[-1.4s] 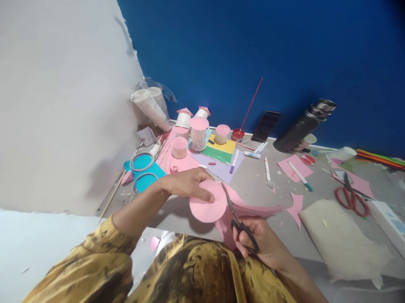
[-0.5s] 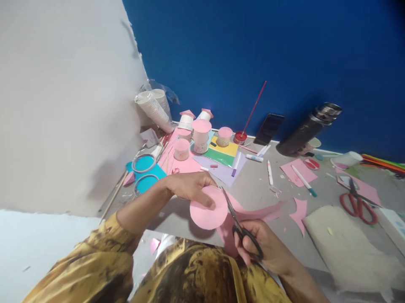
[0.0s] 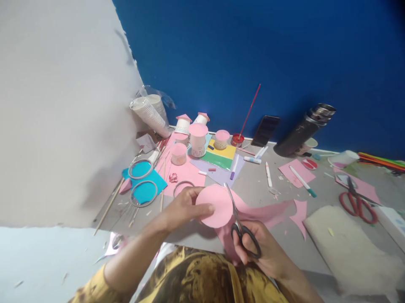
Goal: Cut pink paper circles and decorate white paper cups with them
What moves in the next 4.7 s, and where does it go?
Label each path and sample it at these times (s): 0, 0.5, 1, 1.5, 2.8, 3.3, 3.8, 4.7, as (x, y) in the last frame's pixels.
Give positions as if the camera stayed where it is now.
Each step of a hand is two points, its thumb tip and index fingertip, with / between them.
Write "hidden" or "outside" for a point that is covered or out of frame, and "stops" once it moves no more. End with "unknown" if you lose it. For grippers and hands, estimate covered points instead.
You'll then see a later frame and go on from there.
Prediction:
pink paper circle: (214, 206) (210, 210) (211, 207) (212, 209) (209, 210) (209, 208) (210, 208) (208, 212)
large pink paper sheet: (248, 219) (246, 215) (248, 215) (248, 216) (250, 205) stops
right hand: (243, 237)/(235, 248) (240, 238)/(232, 248) (241, 239)/(234, 249) (243, 237)/(236, 249) (245, 243)/(237, 253) (242, 241)/(238, 251) (241, 241)/(239, 254) (242, 247)/(244, 258)

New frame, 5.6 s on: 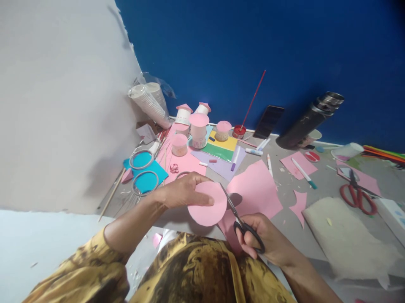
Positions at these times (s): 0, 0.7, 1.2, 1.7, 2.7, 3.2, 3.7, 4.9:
pink paper circle: (208, 204) (208, 208) (208, 208) (208, 207) (207, 211) (205, 213) (207, 190) (223, 198)
black-handled scissors: (239, 221) (240, 221) (238, 221) (239, 221) (238, 223) (237, 223) (254, 199) (270, 198)
large pink paper sheet: (251, 195) (236, 199) (236, 199) (236, 199) (235, 200) (233, 199) (233, 190) (233, 190)
left hand: (216, 205)/(215, 202) (216, 211)/(214, 209) (216, 212)/(214, 209) (216, 212)/(215, 209) (214, 216)/(216, 212) (212, 218)/(219, 213) (211, 196)/(212, 188) (229, 200)/(226, 192)
right hand: (236, 241)/(245, 247) (238, 240)/(245, 248) (237, 244)/(243, 249) (238, 242)/(240, 247) (235, 240)/(243, 248) (235, 237)/(244, 246) (255, 207)/(258, 208) (269, 205)/(274, 201)

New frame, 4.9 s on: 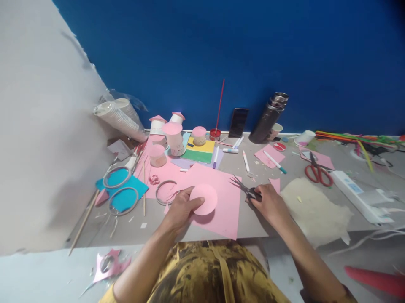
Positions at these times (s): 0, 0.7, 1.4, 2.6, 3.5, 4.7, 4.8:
pink paper circle: (203, 199) (214, 206) (207, 202) (204, 205) (205, 210) (208, 209) (208, 208)
left hand: (208, 200)/(206, 193) (217, 204)/(217, 199) (212, 211)/(210, 211) (207, 208)/(209, 215) (212, 219)/(207, 221) (209, 214)/(204, 223) (209, 214)/(204, 222)
right hand: (250, 198)/(254, 193) (226, 206)/(219, 204) (214, 205)/(217, 211) (213, 204)/(217, 212) (213, 209)/(217, 218) (212, 216)/(210, 193) (214, 216)/(210, 193)

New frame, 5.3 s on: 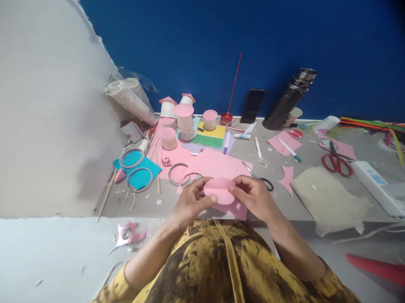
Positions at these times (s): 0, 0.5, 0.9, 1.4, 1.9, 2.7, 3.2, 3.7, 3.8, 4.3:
pink paper circle: (220, 191) (224, 186) (213, 175) (207, 162) (203, 163) (202, 168) stops
black-handled scissors: (260, 180) (260, 180) (257, 179) (258, 181) (225, 197) (216, 198) (217, 197) (216, 196) (216, 196) (215, 199)
left hand: (217, 195)/(218, 186) (218, 188)/(214, 194) (209, 177)/(199, 183) (203, 166)/(202, 170) (199, 165)/(196, 173) (199, 169)/(198, 175) stops
right hand: (228, 187)/(231, 192) (231, 178)/(238, 189) (261, 187)/(263, 186) (259, 191)/(252, 192) (226, 206)/(225, 212) (213, 206)/(224, 215) (211, 207)/(225, 216) (210, 207)/(224, 217) (210, 207)/(224, 216) (210, 212)/(224, 219)

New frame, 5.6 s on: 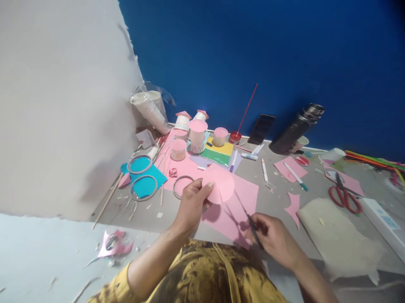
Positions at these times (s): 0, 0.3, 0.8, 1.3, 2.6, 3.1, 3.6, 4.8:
pink paper circle: (219, 185) (220, 184) (220, 189) (218, 188) (218, 189) (218, 187) (224, 191) (221, 191)
black-handled scissors: (249, 219) (237, 221) (232, 220) (231, 221) (232, 222) (254, 208) (258, 203) hidden
left hand: (215, 182)/(213, 190) (214, 183)/(212, 192) (217, 185)/(212, 195) (214, 184)/(212, 193) (215, 187)/(213, 194) (213, 184)/(209, 193) (222, 189)/(215, 194) (225, 197)/(217, 196)
right hand: (243, 228)/(256, 235) (230, 231)/(244, 237) (226, 234)/(235, 242) (225, 236)/(234, 245) (223, 237)/(237, 246) (250, 219)/(257, 221) (262, 211)/(265, 208) (226, 190)/(228, 194)

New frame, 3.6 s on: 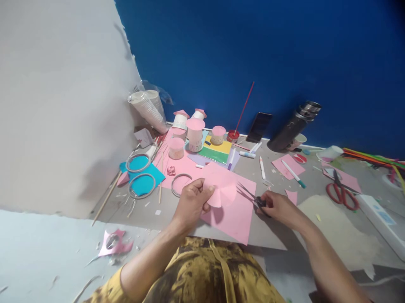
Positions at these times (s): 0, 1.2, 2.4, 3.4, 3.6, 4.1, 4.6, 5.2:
pink paper circle: (220, 188) (218, 188) (213, 191) (213, 199) (213, 199) (214, 200) (215, 206) (221, 199)
left hand: (218, 185)/(211, 191) (221, 193)/(214, 192) (219, 189)/(214, 195) (216, 197)/(209, 194) (216, 196)/(209, 195) (218, 198)/(210, 196) (219, 201)/(209, 204) (222, 199)/(221, 201)
right hand: (259, 207)/(262, 204) (222, 187)/(224, 190) (227, 193)/(224, 203) (221, 201)/(222, 203) (221, 201)/(224, 207) (221, 201)/(225, 208) (220, 201)/(223, 211) (225, 196)/(229, 204)

